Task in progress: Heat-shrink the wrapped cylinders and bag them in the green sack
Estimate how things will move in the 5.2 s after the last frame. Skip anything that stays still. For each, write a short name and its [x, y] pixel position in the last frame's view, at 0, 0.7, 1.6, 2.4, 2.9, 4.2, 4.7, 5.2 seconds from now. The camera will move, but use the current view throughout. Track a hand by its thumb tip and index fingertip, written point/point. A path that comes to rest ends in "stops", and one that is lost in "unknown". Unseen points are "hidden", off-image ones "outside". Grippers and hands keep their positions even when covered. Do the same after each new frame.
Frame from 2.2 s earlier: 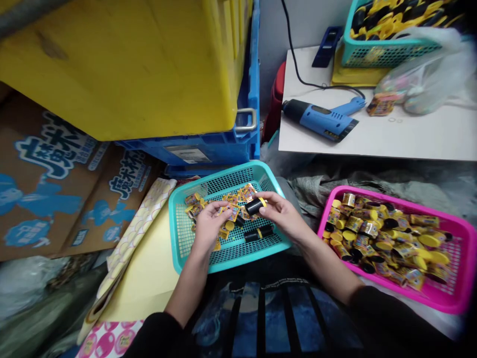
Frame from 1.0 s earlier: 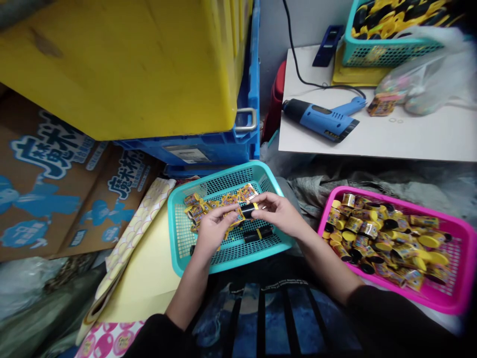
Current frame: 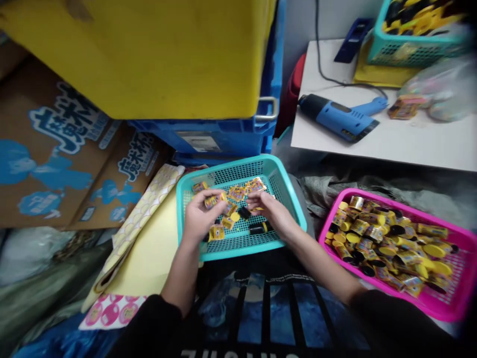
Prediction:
black cylinder with yellow cap: [243, 213] [232, 227] [266, 210] [258, 198] [261, 190] [248, 208] hidden hidden
yellow printed shrink sleeve: hidden hidden [222, 191] [238, 195] [239, 199] [244, 208] hidden hidden
black cylinder with yellow cap: [269, 226] [269, 226] [269, 226] [269, 226] [269, 226] hidden [266, 228] [286, 211]
left hand: [225, 202]/[221, 193] [236, 193]/[239, 191] [228, 195]/[223, 185] [244, 202]/[234, 191] [239, 198]/[237, 196] [259, 215]/[254, 202] [230, 196]/[231, 187] [257, 182]/[253, 179]
right hand: [261, 192]/[246, 198] [226, 235]/[229, 226] [269, 208]/[271, 205] [241, 197]/[250, 202] [271, 190]/[263, 182] [268, 191]/[241, 196] [259, 227]/[263, 223] [287, 218]/[274, 207]

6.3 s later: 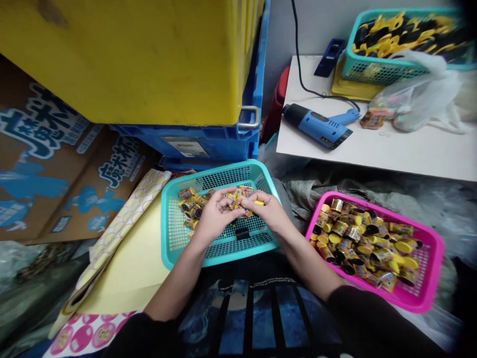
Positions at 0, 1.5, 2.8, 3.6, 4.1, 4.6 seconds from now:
black cylinder with yellow cap: [257, 206] [241, 219] hidden hidden hidden hidden
yellow printed shrink sleeve: [235, 201] [236, 220] hidden hidden hidden hidden
handful of wrapped cylinders: hidden hidden [195, 200] [200, 203] [193, 204] [179, 205]
left hand: [246, 211]/[235, 191] [249, 225]/[245, 212] [208, 215]/[197, 193] [206, 207]/[202, 198] [205, 207]/[201, 202] [184, 197]/[184, 198]
right hand: [242, 202]/[246, 209] [251, 211]/[235, 211] [325, 202]/[334, 196] [257, 194]/[257, 179] [396, 209]/[401, 203] [202, 233]/[206, 220]

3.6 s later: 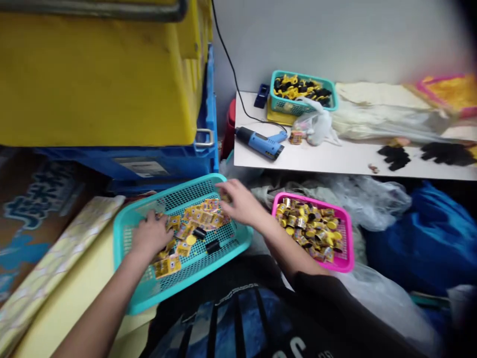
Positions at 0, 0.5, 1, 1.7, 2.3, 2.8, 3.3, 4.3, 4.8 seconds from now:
handful of wrapped cylinders: [164, 225] [155, 228] [138, 231] [290, 219] hidden hidden hidden hidden hidden
handful of wrapped cylinders: hidden hidden hidden hidden hidden [150, 228] [162, 223] [164, 256] [165, 261]
small bunch of wrapped cylinders: hidden hidden hidden hidden hidden [185, 223] [178, 216] [204, 226] [208, 215]
left hand: [172, 228]/[165, 219] [171, 228]/[165, 224] [144, 221]/[144, 222] [294, 213]/[296, 216] [229, 219]/[230, 221] [148, 235]/[156, 235] [158, 228]/[156, 222] [172, 271]/[168, 263] [164, 273]/[176, 252]
right hand: [221, 203]/[219, 190] [318, 197]/[321, 193] [169, 258]/[172, 242] [298, 210]/[300, 212] [242, 208]/[239, 207] [181, 231]/[184, 219] [176, 222]/[178, 212] [204, 242]/[198, 229] [203, 223]/[205, 212]

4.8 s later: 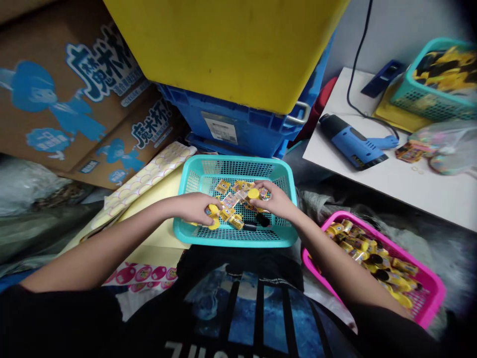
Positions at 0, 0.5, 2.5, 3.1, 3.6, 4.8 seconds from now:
teal plastic basket with label sleeves: [237, 202] [237, 202] [220, 198] [163, 189] [155, 181] [151, 166]
handful of wrapped cylinders: [212, 214] [208, 205] hidden hidden hidden hidden
small bunch of wrapped cylinders: [258, 194] [237, 221] hidden hidden hidden hidden
left hand: [209, 222]/[220, 211] [213, 210]/[217, 201] [152, 204]/[155, 198] [118, 216]/[132, 225] [121, 209]/[141, 213] unknown
right hand: [251, 199]/[255, 190] [231, 224]/[236, 220] [296, 215]/[292, 199] [207, 160]/[213, 157] [205, 143]/[210, 143] [176, 188]/[176, 194]

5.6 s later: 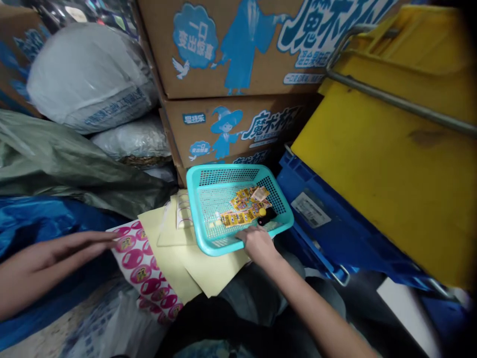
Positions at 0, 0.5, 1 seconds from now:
right hand: [239, 242]/[243, 238] [241, 249]/[238, 233] [235, 228]/[237, 222]

